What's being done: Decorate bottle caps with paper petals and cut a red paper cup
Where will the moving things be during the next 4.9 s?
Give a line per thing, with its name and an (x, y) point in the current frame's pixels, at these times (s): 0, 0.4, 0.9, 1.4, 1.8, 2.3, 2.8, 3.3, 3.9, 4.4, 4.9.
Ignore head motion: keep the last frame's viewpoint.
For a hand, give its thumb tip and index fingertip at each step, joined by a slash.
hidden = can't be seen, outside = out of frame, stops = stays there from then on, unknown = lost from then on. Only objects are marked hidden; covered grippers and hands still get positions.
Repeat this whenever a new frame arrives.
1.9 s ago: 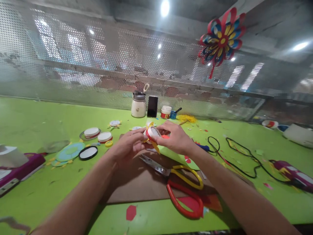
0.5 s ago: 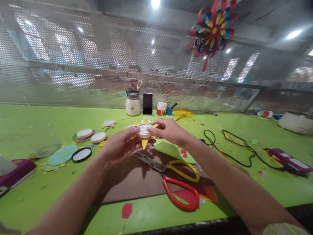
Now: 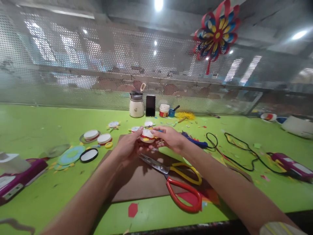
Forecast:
white bottle cap with red band and yellow paper petals: (147, 135) (149, 135) (148, 130) (147, 132) (146, 132) (148, 133) (148, 129) (148, 129) stops
right hand: (148, 132)/(149, 133) (151, 131)/(149, 132) (151, 131)/(148, 130) (147, 135)/(146, 133) (149, 140)/(146, 124) (146, 138)/(149, 128) (149, 137)/(150, 125) (151, 137)/(150, 125) (151, 135)/(150, 126) (151, 136)/(152, 129) (153, 132)/(151, 124)

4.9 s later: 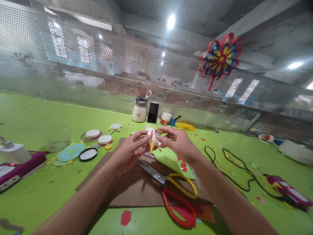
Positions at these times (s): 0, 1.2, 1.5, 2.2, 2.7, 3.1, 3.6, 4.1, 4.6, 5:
white bottle cap with red band and yellow paper petals: (154, 137) (150, 138) (148, 138) (149, 134) (153, 138) (154, 138) (150, 142) (149, 142) stops
left hand: (151, 138)/(152, 134) (142, 136)/(145, 130) (141, 137)/(146, 125) (141, 133)/(146, 124) (144, 138)/(148, 128) (144, 135)/(150, 130) (147, 135)/(154, 137) (147, 134)/(154, 135) (148, 138)/(150, 135) (145, 150)/(145, 140)
right hand: (157, 139)/(156, 131) (162, 131)/(162, 136) (163, 132)/(162, 136) (162, 133)/(165, 138) (160, 133)/(162, 139) (162, 134)/(161, 140) (158, 138)/(156, 143) (157, 137)/(156, 139) (158, 141)/(153, 146) (158, 144)/(153, 144)

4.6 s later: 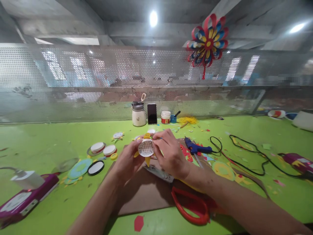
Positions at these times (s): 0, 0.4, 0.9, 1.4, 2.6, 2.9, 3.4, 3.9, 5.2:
left hand: (146, 142)/(148, 139) (145, 155)/(143, 145) (147, 152)/(149, 143) (141, 146)/(148, 137) (138, 162)/(148, 139) (136, 161)/(148, 139) (139, 159)/(150, 140) (138, 159)/(149, 138) (134, 150)/(144, 143)
right hand: (155, 144)/(151, 149) (154, 147)/(150, 148) (155, 151)/(150, 148) (156, 151)/(151, 148) (160, 148)/(153, 143) (162, 148)/(152, 141) (162, 148)/(153, 143) (161, 149)/(153, 144) (157, 147)/(155, 149)

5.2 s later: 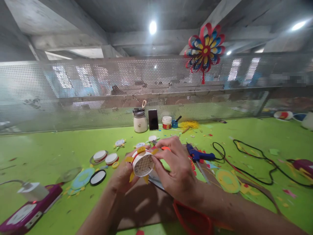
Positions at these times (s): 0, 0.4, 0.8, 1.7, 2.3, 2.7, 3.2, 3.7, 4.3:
white bottle cap with red band and yellow paper petals: (142, 163) (144, 161) (144, 160) (143, 160) (142, 163) (145, 164) (153, 168) (150, 153) (151, 151)
left hand: (134, 162)/(145, 153) (134, 159)/(149, 149) (135, 158)/(150, 147) (140, 165)/(143, 142) (131, 171)/(145, 148) (137, 163)/(147, 154) (142, 166)/(151, 158) (143, 153)/(149, 150) (150, 150)/(155, 149)
right hand: (157, 159)/(154, 162) (156, 157)/(155, 162) (157, 156)/(156, 162) (154, 156)/(156, 166) (156, 158)/(156, 169) (151, 152)/(151, 152) (152, 147)/(153, 149) (148, 157)/(150, 139) (151, 154)/(152, 138)

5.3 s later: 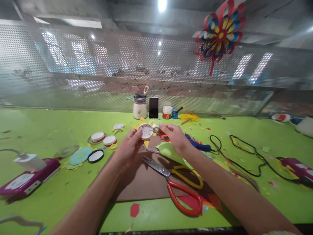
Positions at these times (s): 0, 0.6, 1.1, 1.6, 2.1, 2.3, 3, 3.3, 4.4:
white bottle cap with red band and yellow paper petals: (146, 131) (146, 133) (146, 134) (151, 137) (153, 134) (153, 135) (147, 134) stops
left hand: (145, 129)/(148, 130) (145, 130)/(147, 130) (146, 132)/(149, 131) (149, 134)/(154, 134) (150, 136)/(154, 136) (150, 137)/(154, 137) (145, 132)/(147, 133) (143, 133)/(146, 131) (144, 134)/(149, 133)
right hand: (157, 126)/(157, 132) (147, 146)/(152, 147) (155, 132)/(158, 138) (154, 132)/(157, 139) (157, 131)/(156, 136) (156, 131)/(156, 136) (150, 138)/(156, 142) (152, 138)/(156, 141) (152, 139)/(153, 143)

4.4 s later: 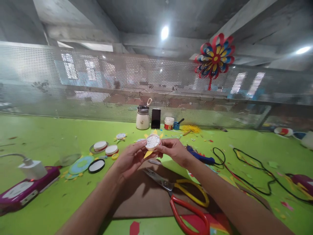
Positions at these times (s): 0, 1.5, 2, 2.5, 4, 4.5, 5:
white bottle cap with red band and yellow paper petals: (153, 142) (129, 123) (130, 130) stops
white bottle cap with paper petals: (142, 141) (142, 141) (142, 141) (142, 141) (143, 141) (134, 136) (136, 136)
left hand: (149, 143)/(153, 142) (132, 121)/(129, 120) (127, 122)/(125, 120) (131, 108)/(128, 108) (145, 139)/(144, 136) (134, 126)/(131, 123) (133, 119)/(134, 117)
right hand: (156, 147)/(157, 152) (165, 141)/(167, 147) (162, 145)/(164, 151) (162, 138)/(167, 147) (182, 164)/(179, 166) (182, 166)/(179, 166) (186, 158)/(184, 159)

